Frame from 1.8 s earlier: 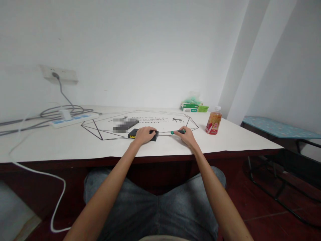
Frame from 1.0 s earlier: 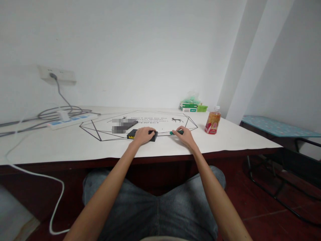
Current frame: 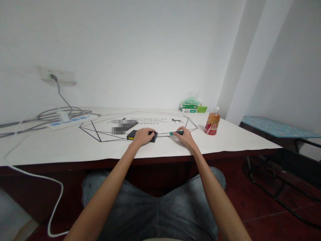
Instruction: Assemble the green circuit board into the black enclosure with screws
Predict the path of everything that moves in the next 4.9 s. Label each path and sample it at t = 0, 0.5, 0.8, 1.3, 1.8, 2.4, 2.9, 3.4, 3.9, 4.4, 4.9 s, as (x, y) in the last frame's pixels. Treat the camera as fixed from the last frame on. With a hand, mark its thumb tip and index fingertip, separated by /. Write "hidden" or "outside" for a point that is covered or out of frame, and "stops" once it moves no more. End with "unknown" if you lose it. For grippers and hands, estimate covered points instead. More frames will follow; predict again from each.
right hand: (173, 132)/(177, 134) (172, 132)/(177, 134) (174, 130)/(179, 137) (174, 130)/(179, 137) (172, 132)/(177, 136) (177, 127)/(180, 137) (174, 129)/(176, 135) (176, 126)/(180, 135) (174, 128)/(178, 136) stops

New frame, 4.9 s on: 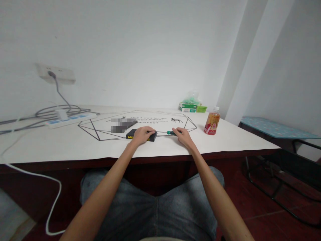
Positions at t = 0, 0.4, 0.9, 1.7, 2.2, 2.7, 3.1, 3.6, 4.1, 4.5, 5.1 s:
right hand: (173, 128)/(176, 135) (176, 128)/(180, 136) (176, 131)/(179, 138) (173, 133)/(176, 133) (171, 133)/(176, 133) (172, 133)/(175, 133) (173, 138)/(175, 135) (171, 134)/(176, 134) (171, 134)/(176, 135) (170, 135)/(176, 135) (172, 131)/(177, 138)

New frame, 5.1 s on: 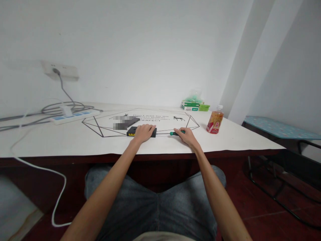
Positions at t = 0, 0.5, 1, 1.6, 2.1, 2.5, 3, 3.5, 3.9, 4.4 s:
left hand: (155, 127)/(153, 130) (155, 127)/(153, 130) (156, 131)/(160, 129) (158, 131)/(159, 131) (158, 131)/(159, 131) (157, 129)/(159, 127) (154, 129)/(157, 130) (154, 129)/(157, 130) (154, 129)/(157, 130) (149, 129)/(150, 130)
right hand: (174, 129)/(179, 136) (176, 137)/(178, 133) (178, 135)/(180, 132) (177, 135)/(180, 131) (177, 135)/(180, 132) (178, 135)/(180, 132) (177, 137)/(178, 133) (174, 135)/(177, 132) (173, 133)/(178, 133) (174, 130)/(179, 135)

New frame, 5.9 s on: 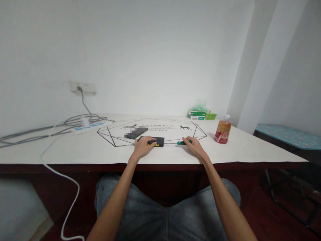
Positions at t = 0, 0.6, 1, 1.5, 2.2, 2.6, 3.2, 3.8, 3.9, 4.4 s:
left hand: (156, 142)/(156, 141) (155, 142)/(156, 141) (155, 142)/(156, 141) (155, 142)/(155, 141) (155, 142)/(155, 141) (155, 142)/(155, 141) (156, 142)/(156, 141) (162, 146)/(158, 138) stops
right hand: (183, 139)/(185, 144) (181, 143)/(185, 142) (181, 141)/(184, 143) (181, 142)/(184, 143) (180, 143)/(186, 147) (180, 143)/(186, 145) (181, 140)/(187, 147) (180, 143)/(184, 146) (180, 146)/(184, 144) (182, 139)/(186, 149)

